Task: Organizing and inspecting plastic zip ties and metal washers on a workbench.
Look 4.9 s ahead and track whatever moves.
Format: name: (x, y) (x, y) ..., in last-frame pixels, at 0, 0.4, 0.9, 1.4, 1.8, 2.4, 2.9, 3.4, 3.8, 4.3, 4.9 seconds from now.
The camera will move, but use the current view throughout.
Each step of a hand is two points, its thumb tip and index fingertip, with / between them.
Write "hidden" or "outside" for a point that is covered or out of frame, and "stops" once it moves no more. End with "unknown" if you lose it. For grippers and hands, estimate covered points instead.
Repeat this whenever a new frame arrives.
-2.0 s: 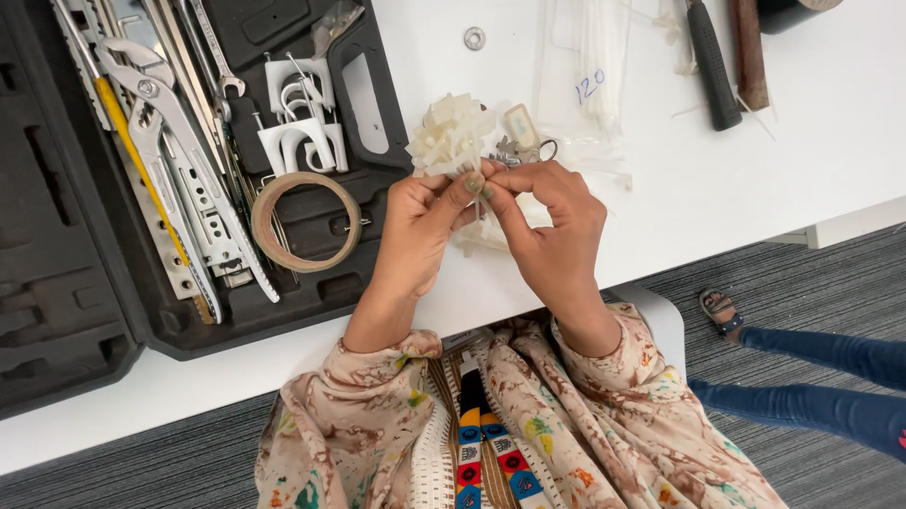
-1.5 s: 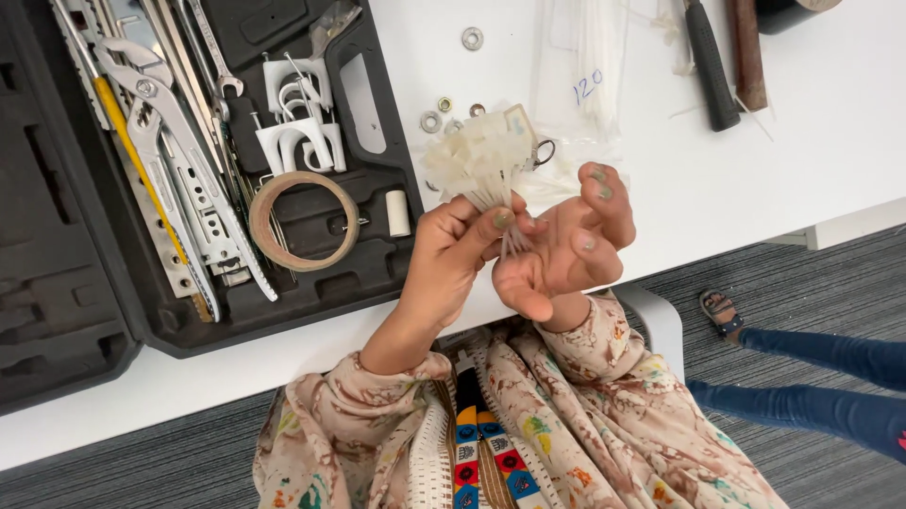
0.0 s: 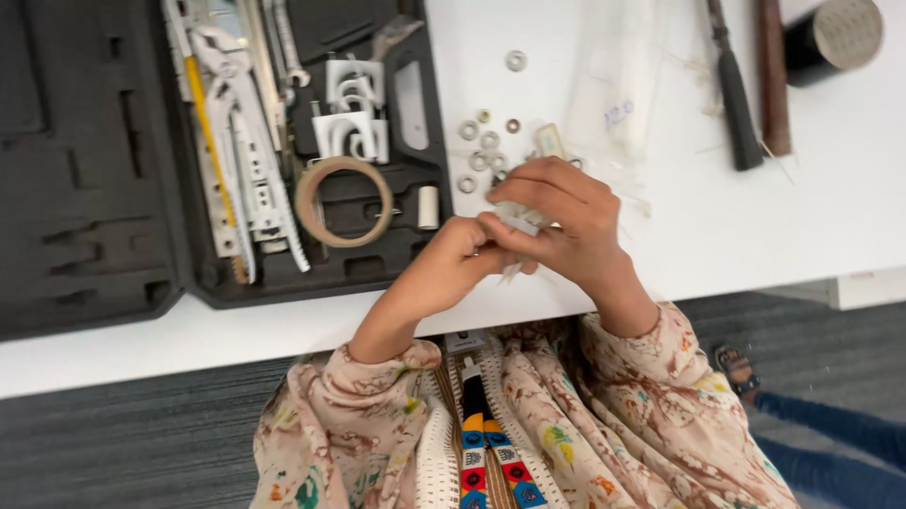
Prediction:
large bunch of white zip ties: (518, 221) (495, 240) (300, 227) (339, 278) (338, 281) (341, 292) (344, 294) (340, 267) (343, 263) (330, 272) (377, 215)
left hand: (512, 253)/(526, 257) (488, 270)/(506, 268) (333, 262)/(352, 245) (319, 310)/(298, 281) (315, 295)/(294, 276) (350, 316)/(333, 299) (376, 311)/(390, 303) (368, 291)/(382, 285) (370, 293)/(388, 291) (365, 296)/(379, 290) (400, 246)/(416, 239)
right hand: (487, 211)/(499, 191) (451, 249)/(461, 207) (382, 334)/(377, 235) (319, 338)/(288, 254) (329, 301)/(312, 262) (348, 303)/(315, 259) (338, 331)/(292, 277) (329, 294)/(303, 240) (333, 289)/(314, 236) (335, 283)/(297, 234) (380, 226)/(382, 169)

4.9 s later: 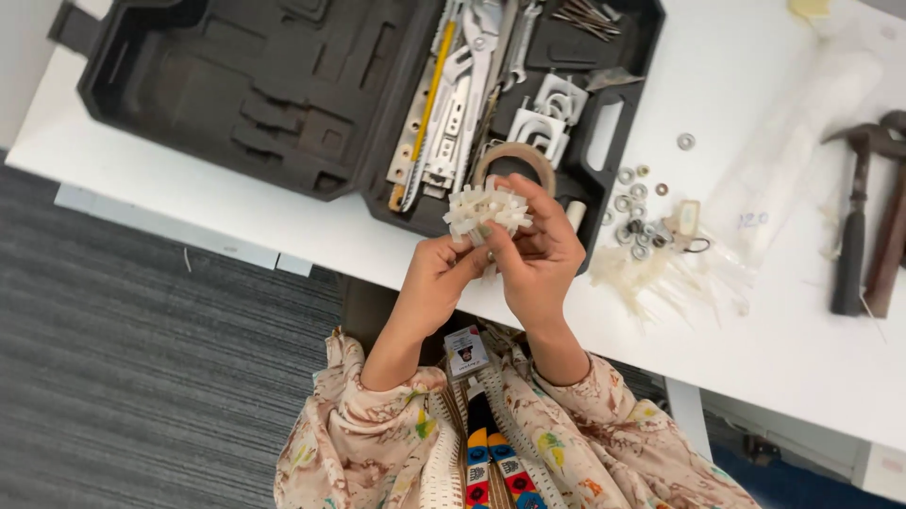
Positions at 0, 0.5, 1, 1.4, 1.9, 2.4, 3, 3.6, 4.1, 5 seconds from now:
large bunch of white zip ties: (487, 215) (597, 222) (660, 217) (667, 222) (663, 219) (659, 213) (646, 203) (649, 206) (640, 220) (645, 223)
left hand: (488, 250)/(502, 250) (575, 255)/(581, 265) (653, 251)/(665, 249) (651, 254)/(658, 259) (643, 251)/(648, 257) (641, 247)/(630, 268) (637, 235)/(638, 250) (648, 242)/(653, 247) (663, 260)/(663, 263) (659, 262)/(664, 260)
right hand: (492, 224)/(518, 179) (605, 240)/(657, 200) (653, 271)/(696, 240) (667, 274)/(707, 245) (666, 275)/(703, 242) (657, 273)/(699, 237) (665, 267)/(697, 257) (665, 268)/(681, 262) (651, 279)/(656, 275) (649, 284)/(658, 280)

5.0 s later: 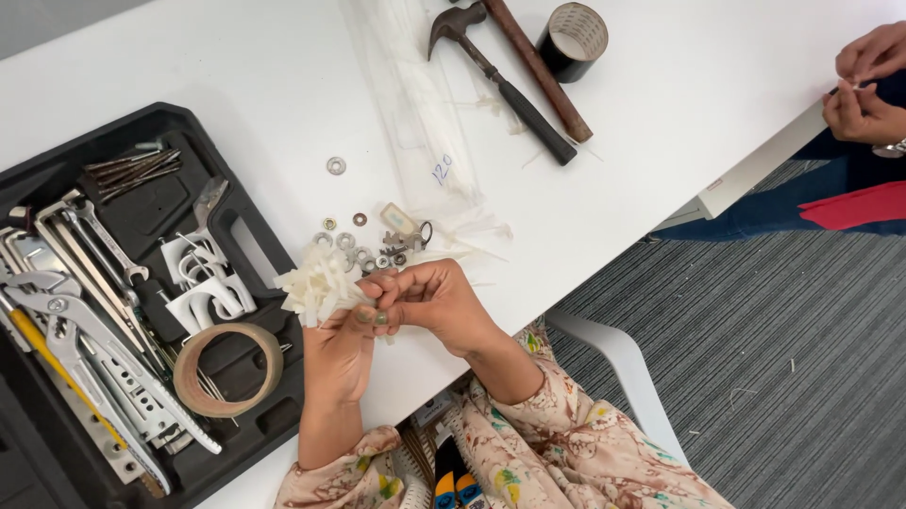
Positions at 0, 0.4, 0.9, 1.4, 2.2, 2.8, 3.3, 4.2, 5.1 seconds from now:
large bunch of white zip ties: (323, 287) (306, 275) (290, 276) (291, 278) (296, 273) (297, 274) (292, 276) (351, 264) (440, 313)
single white zip tie: hidden hidden hidden hidden hidden (483, 131) (515, 158) (423, 263) (437, 276)
left hand: (360, 306)/(371, 291) (355, 301)/(364, 296) (337, 298)/(352, 292) (336, 300)/(354, 295) (339, 299)/(356, 292) (340, 296)/(358, 293) (338, 298)/(355, 292) (380, 299)/(397, 296) (416, 332)/(419, 320)
right hand: (386, 314)/(386, 307) (374, 315)/(371, 301) (461, 238)/(460, 215) (496, 134)/(490, 110) (484, 129)/(480, 113) (491, 141)/(480, 121) (520, 167)/(512, 150) (446, 281)/(448, 262) (453, 278)/(438, 263)

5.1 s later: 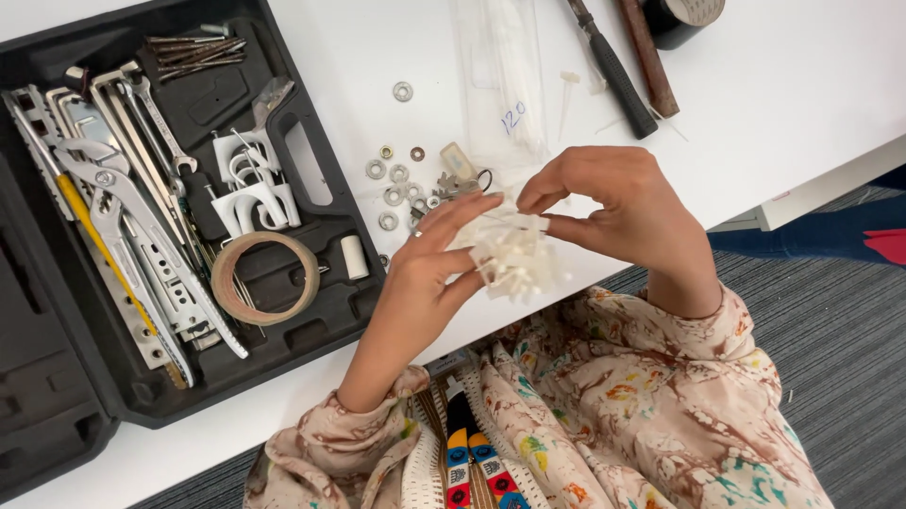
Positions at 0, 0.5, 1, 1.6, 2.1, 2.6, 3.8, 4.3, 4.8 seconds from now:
large bunch of white zip ties: (512, 257) (492, 230) (513, 226) (539, 207) (525, 158) (511, 187) (555, 182) (554, 190) (556, 200)
single white zip tie: (521, 218) (486, 214) (452, 210) hidden hidden (436, 185) (455, 227) (473, 243) (486, 254)
left hand: (483, 272)/(488, 260) (474, 260)/(470, 250) (467, 251)/(459, 226) (485, 258)/(486, 225) (476, 217)/(478, 224) (455, 236)/(472, 234) (457, 251)/(439, 217) (470, 258)/(468, 197) (479, 271)/(490, 213)
right hand: (536, 223)/(528, 203) (533, 234)/(531, 197) (472, 244)/(479, 217) (510, 236)/(499, 230) (496, 192)/(479, 188) (474, 222)/(467, 205) (526, 225)/(520, 210) (514, 229)/(514, 212) (527, 245)/(523, 227)

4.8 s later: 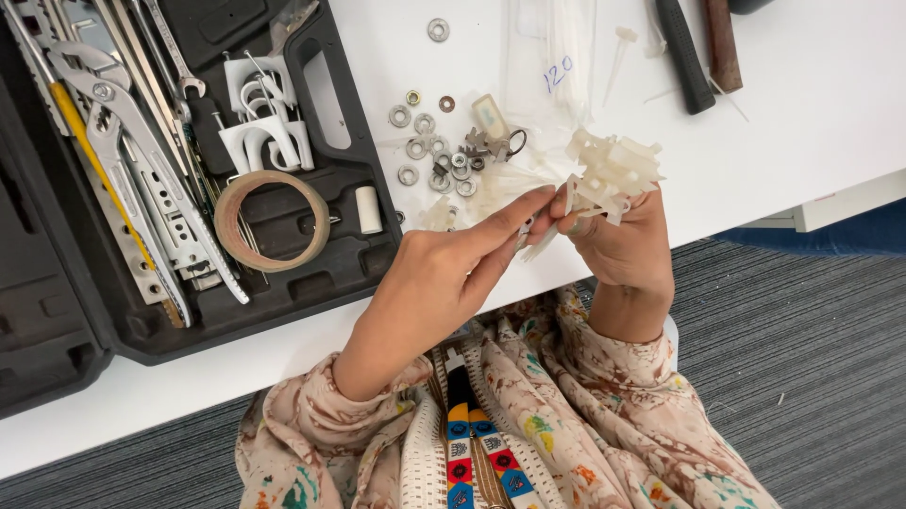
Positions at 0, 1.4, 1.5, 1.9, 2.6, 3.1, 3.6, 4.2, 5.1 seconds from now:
large bunch of white zip ties: (610, 175) (676, 333) (682, 355) (715, 345) (698, 311) (648, 370) (664, 318) (632, 297) (565, 115)
single white zip tie: (527, 226) (530, 299) (531, 303) (521, 300) (520, 316) (516, 314) (517, 303) (514, 306) (485, 232)
left hand: (514, 244)/(540, 180) (516, 281)/(523, 249) (515, 286)/(523, 257) (517, 299)/(524, 266) (517, 313)/(529, 276) (507, 301)/(523, 263) (503, 296)/(517, 266) (499, 286)/(516, 267) (480, 217)/(483, 205)
right hand: (569, 222)/(567, 201) (632, 323)/(633, 303) (631, 335)/(640, 314) (674, 331)/(672, 310) (642, 288)/(655, 275) (604, 329)/(610, 305) (647, 314)/(609, 282) (571, 304)/(566, 276) (571, 149)/(564, 148)

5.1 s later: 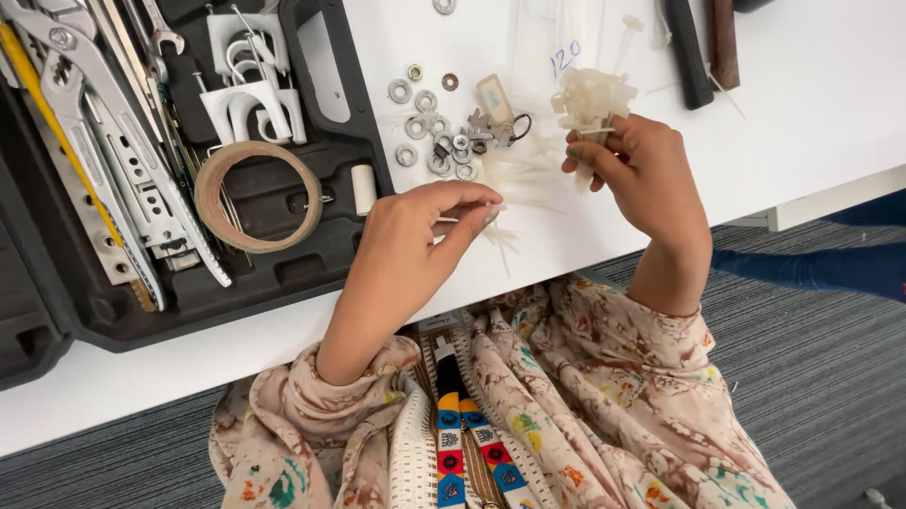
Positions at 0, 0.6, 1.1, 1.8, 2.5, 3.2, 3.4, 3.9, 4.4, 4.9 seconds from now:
large bunch of white zip ties: (592, 107) (598, 133) (599, 127) (573, 144) stops
single white zip tie: (497, 226) (497, 211) (506, 217) (507, 211) (525, 276) stops
small bunch of white zip ties: hidden hidden hidden (645, 123) (681, 321) (665, 312) (647, 345) (651, 336) (596, 380) (594, 353)
left hand: (493, 210)/(495, 197) (492, 203)/(494, 187) (501, 208)/(506, 197) (490, 197)/(501, 182) (502, 254)/(518, 233) (507, 258)/(526, 233) (501, 249)/(520, 227) (508, 259)/(526, 235) stops
right hand: (581, 142)/(574, 140) (591, 167)/(589, 160) (585, 165)/(590, 162) (633, 147)/(629, 141) (608, 272)/(629, 256) (613, 266)/(638, 247) (588, 280)/(612, 259) (594, 267)/(619, 245) (544, 303)/(575, 295) (566, 275)/(592, 271)

